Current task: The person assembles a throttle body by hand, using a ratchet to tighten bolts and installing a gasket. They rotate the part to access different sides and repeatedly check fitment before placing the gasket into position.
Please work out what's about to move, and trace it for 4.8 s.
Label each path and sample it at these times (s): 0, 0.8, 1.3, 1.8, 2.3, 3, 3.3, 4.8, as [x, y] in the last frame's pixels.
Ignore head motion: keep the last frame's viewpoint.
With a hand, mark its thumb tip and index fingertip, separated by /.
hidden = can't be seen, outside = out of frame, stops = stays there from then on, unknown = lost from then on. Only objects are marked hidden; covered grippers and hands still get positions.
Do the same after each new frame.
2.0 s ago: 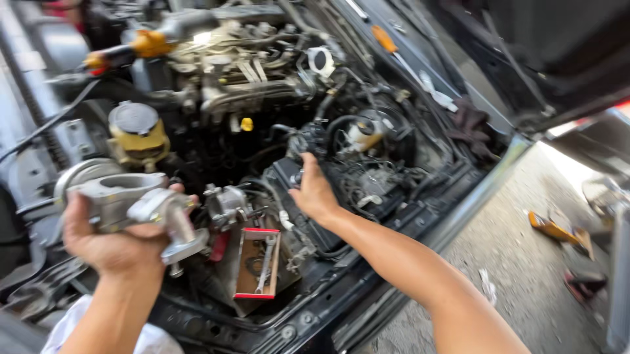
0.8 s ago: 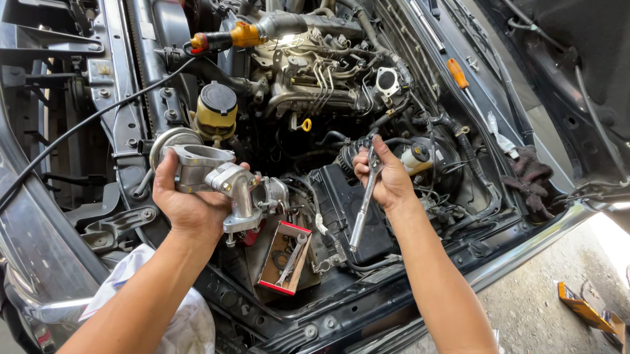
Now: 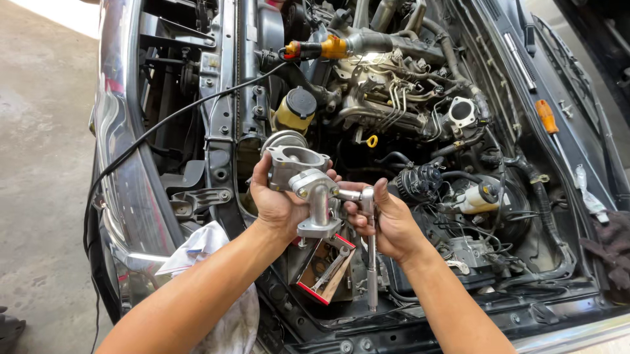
silver metal throttle body: [300, 179] [295, 158] [277, 150] [289, 155] [294, 158] [273, 175] [264, 179] [256, 188]
chrome ratchet with socket: [370, 236] [359, 213] [345, 207] [348, 196] [348, 195] [355, 220] [390, 200] [356, 247]
left hand: [264, 151]/[312, 149] [258, 131]/[298, 131] [237, 120]/[279, 119] [249, 127]/[292, 126] [258, 132]/[302, 131] [245, 141]/[277, 152] [246, 144]/[276, 162] [206, 161]/[272, 164]
right hand: [388, 175]/[341, 185] [367, 169]/[343, 167] [367, 177]/[342, 172] [363, 182]/[350, 173] [354, 194]/[341, 165] [334, 220]/[340, 201] [344, 236]/[332, 224] [362, 246]/[374, 197]

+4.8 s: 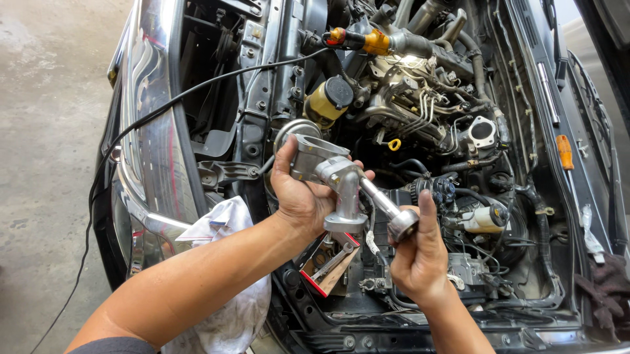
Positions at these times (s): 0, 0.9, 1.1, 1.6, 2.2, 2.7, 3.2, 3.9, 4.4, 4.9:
silver metal throttle body: [323, 167] [322, 161] [323, 160] [325, 171] [324, 174] [366, 168] [381, 264] [323, 274] [312, 267] [320, 293]
chrome ratchet with socket: [402, 228] [385, 230] [382, 234] [423, 234] [429, 225] [472, 266] [481, 305] [437, 274] [411, 256] [409, 270]
left hand: [286, 137]/[339, 150] [317, 162]/[343, 159] [315, 159]/[344, 157] [325, 157]/[342, 166] [324, 168]/[337, 172] [364, 170]/[379, 166] [371, 300]/[375, 268] [338, 325]/[303, 266] [323, 312]/[314, 272] outside/[346, 338]
right hand: [404, 229]/[427, 192] [393, 207]/[386, 220] [392, 205]/[386, 220] [379, 227]/[393, 226] [380, 231]/[393, 237] [406, 286]/[436, 267] [443, 326]/[478, 291] [408, 312]/[405, 241] [387, 291]/[383, 227] [382, 301]/[383, 240]

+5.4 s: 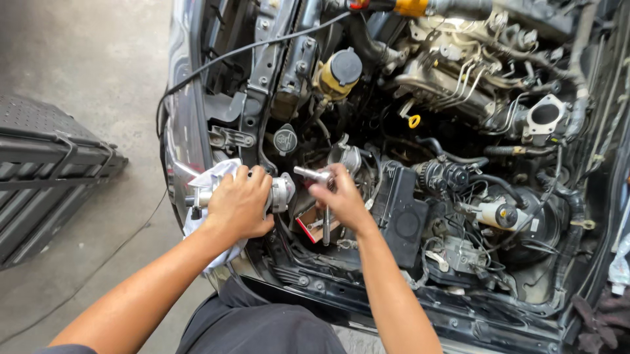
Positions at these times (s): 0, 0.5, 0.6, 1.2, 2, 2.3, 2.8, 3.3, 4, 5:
silver metal throttle body: [241, 195] [257, 172] [258, 171] [262, 173] [248, 173] [257, 179] [260, 186] [260, 190] [267, 200] [270, 201]
chrome ratchet with socket: [328, 202] [324, 171] [325, 166] [322, 159] [320, 162] [322, 172] [329, 169] [325, 171] [336, 193] [353, 187]
left hand: [268, 217]/[260, 185] [298, 190]/[280, 157] [298, 190]/[282, 159] [326, 124]/[306, 139] [288, 195]/[267, 158] [302, 191]/[285, 161] [293, 191]/[288, 168] [293, 196]/[286, 174] [304, 208]/[294, 175] [317, 203]/[312, 196]
right hand: [313, 189]/[320, 173] [318, 154]/[316, 164] [319, 153]/[315, 157] [316, 150]/[314, 148] [319, 158]/[313, 139] [322, 164]/[313, 162] [320, 160]/[317, 165] [318, 157]/[318, 175] [324, 183]/[328, 196] [339, 195]/[344, 177]

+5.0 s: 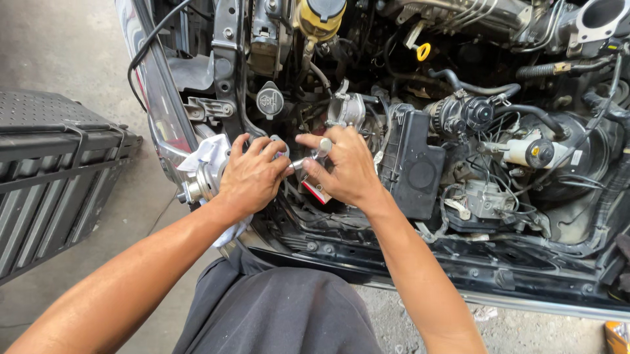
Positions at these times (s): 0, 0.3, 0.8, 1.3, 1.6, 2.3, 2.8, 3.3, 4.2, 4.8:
silver metal throttle body: [236, 177] [237, 176] [243, 170] [235, 170] [236, 166] [243, 173] [251, 178] [257, 168] [245, 168] [236, 170]
chrome ratchet with socket: [321, 152] [323, 127] [335, 166] [322, 160] [317, 146] [334, 148] [328, 125] [306, 92] [316, 96] [300, 92]
left hand: [290, 172]/[285, 165] [298, 188]/[281, 145] [292, 176]/[282, 136] [281, 172]/[269, 139] [279, 167]/[269, 131] [292, 173]/[277, 139] [303, 171]/[282, 136] [309, 143]/[297, 140] [303, 141]/[298, 141] [288, 134]/[288, 136]
right hand: [307, 163]/[307, 142] [310, 120]/[308, 136] [319, 156]/[321, 163] [298, 139]/[311, 164] [297, 123]/[310, 147] [319, 124]/[315, 143] [310, 108]/[314, 134] [291, 81]/[294, 107] [307, 53]/[306, 89] [282, 41]/[289, 77]

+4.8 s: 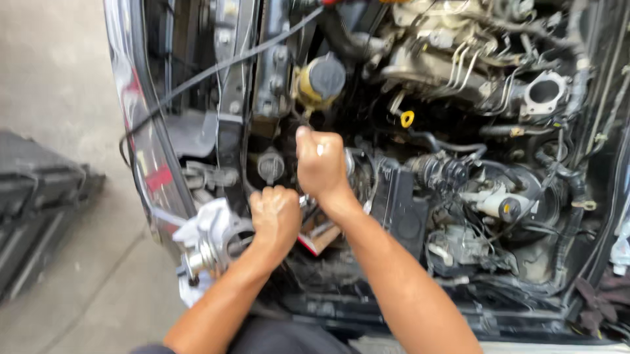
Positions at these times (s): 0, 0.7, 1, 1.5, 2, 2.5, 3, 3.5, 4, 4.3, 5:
silver metal throttle body: [234, 241] [226, 246] [226, 247] [227, 255] [228, 262] [227, 259] [224, 260] [221, 260] [220, 262] [221, 263] [218, 277]
chrome ratchet with socket: [317, 175] [293, 178] [294, 179] [313, 185] [314, 212] [315, 228] [319, 239] [309, 232] [305, 231] [313, 232] [339, 253]
left hand: [290, 200]/[290, 202] [278, 210]/[278, 211] [281, 212]/[282, 212] [302, 222]/[288, 212] [294, 215]/[295, 211] [306, 258]/[296, 237] [290, 267]/[285, 254] [282, 254]/[283, 248] [281, 253]/[282, 248] [284, 261]/[284, 252] [314, 256]/[300, 244]
right hand: [301, 127]/[305, 159] [280, 128]/[293, 157] [274, 119]/[277, 143] [299, 194]/[301, 200] [304, 217]/[302, 221] [307, 229]/[302, 232] [316, 183]/[324, 217] [303, 180]/[304, 211] [300, 182]/[302, 210] [307, 175]/[306, 195] [331, 231]/[331, 244]

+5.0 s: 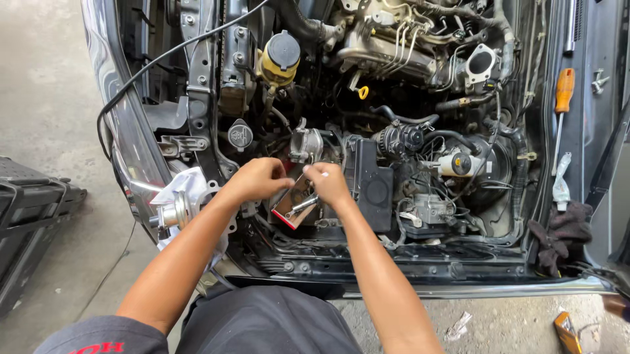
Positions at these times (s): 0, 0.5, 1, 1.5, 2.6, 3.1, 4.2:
silver metal throttle body: [205, 206] [218, 201] [226, 206] [264, 166] [292, 88] [298, 96] [294, 87]
chrome ratchet with socket: [317, 189] [305, 199] [306, 180] [312, 179] [306, 169] [296, 177] [296, 177]
left hand: [292, 185]/[279, 179] [261, 226]/[253, 167] [225, 233]/[232, 184] [256, 206]/[244, 150] [275, 82]/[306, 83] [272, 94]/[294, 95] [272, 83]/[312, 86]
right hand: [307, 167]/[309, 180] [281, 181]/[289, 192] [302, 160]/[309, 164] [307, 158]/[318, 154] [315, 154]/[326, 146] [349, 172]/[358, 167] [392, 203]/[397, 199]

